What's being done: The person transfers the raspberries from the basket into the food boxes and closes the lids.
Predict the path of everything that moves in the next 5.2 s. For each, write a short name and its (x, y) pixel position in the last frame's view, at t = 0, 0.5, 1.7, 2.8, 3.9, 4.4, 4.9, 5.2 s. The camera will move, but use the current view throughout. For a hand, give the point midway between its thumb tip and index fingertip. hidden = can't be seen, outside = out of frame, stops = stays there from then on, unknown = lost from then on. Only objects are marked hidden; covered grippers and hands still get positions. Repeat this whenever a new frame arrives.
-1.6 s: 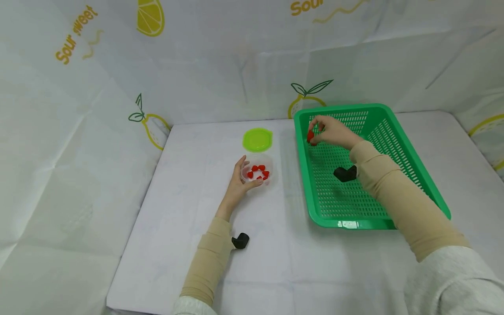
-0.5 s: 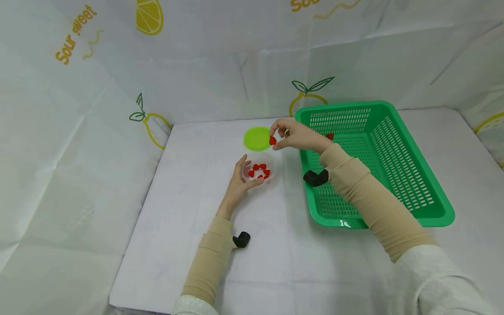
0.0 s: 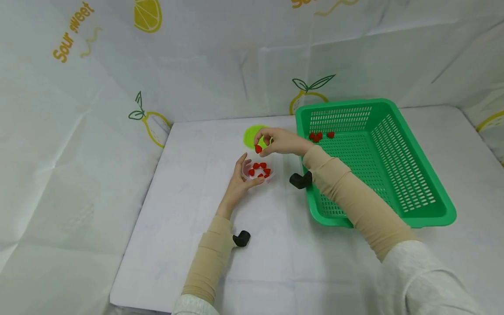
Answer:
red raspberry: (258, 149) (256, 160) (253, 172) (253, 176) stops
right hand: (264, 150) (262, 160) (261, 170) (261, 161) (310, 127) (321, 131) (322, 139) (323, 140)

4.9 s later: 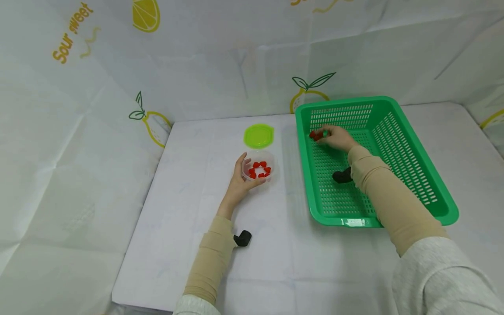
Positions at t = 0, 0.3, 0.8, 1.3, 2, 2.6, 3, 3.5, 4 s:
red raspberry: (317, 137) (317, 138) (317, 138) (318, 139) (314, 135) (310, 122) (293, 121) (268, 126) (253, 140)
right hand: (323, 137) (324, 139) (324, 140) (322, 142) (320, 139) (313, 125) (298, 124) (272, 128) (258, 142)

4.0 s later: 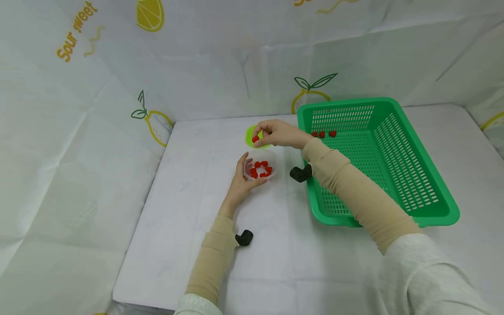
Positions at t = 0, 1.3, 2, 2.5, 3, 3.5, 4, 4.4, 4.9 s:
red raspberry: (255, 139) (258, 169) stops
right hand: (260, 142) (265, 163) (262, 163) (264, 150) (299, 122) (319, 122) (320, 133) stops

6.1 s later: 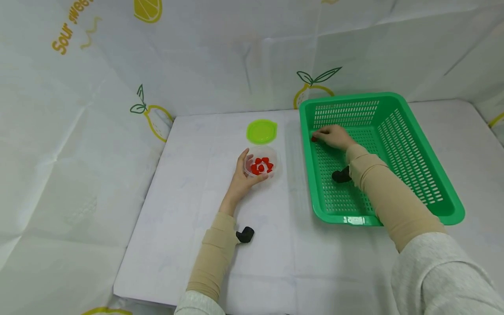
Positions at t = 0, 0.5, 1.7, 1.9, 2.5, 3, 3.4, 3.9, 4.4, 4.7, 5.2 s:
red raspberry: (314, 138) (314, 140) (314, 123) (311, 121) (278, 122) (265, 124) (253, 134) (257, 147) (259, 161) stops
right hand: (320, 134) (321, 139) (322, 126) (318, 122) (284, 122) (271, 124) (259, 132) (262, 146) (263, 158) stops

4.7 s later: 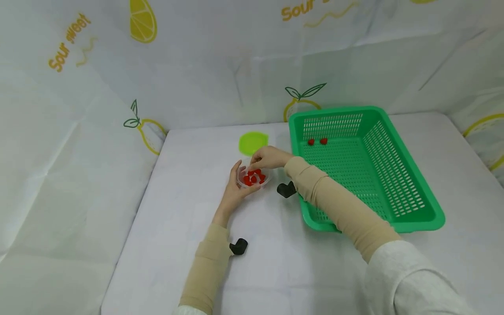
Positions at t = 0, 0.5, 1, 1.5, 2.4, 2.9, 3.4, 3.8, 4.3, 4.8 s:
right hand: (256, 169) (257, 169) (257, 168) (256, 168) (275, 133) (308, 126) (318, 137) (318, 142) stops

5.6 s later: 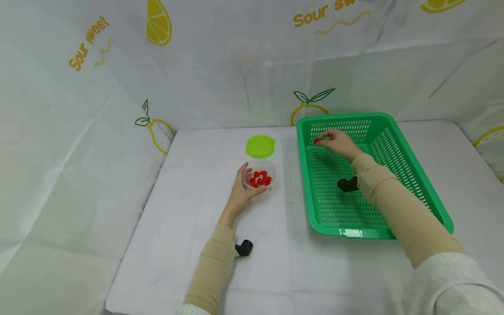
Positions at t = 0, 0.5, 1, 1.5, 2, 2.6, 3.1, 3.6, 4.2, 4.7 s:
red raspberry: (317, 141) (309, 131) (284, 131) (264, 137) (254, 151) (259, 165) (262, 172) stops
right hand: (323, 142) (315, 133) (291, 132) (271, 138) (260, 153) (266, 165) (267, 168) (266, 169) (266, 163) (292, 136)

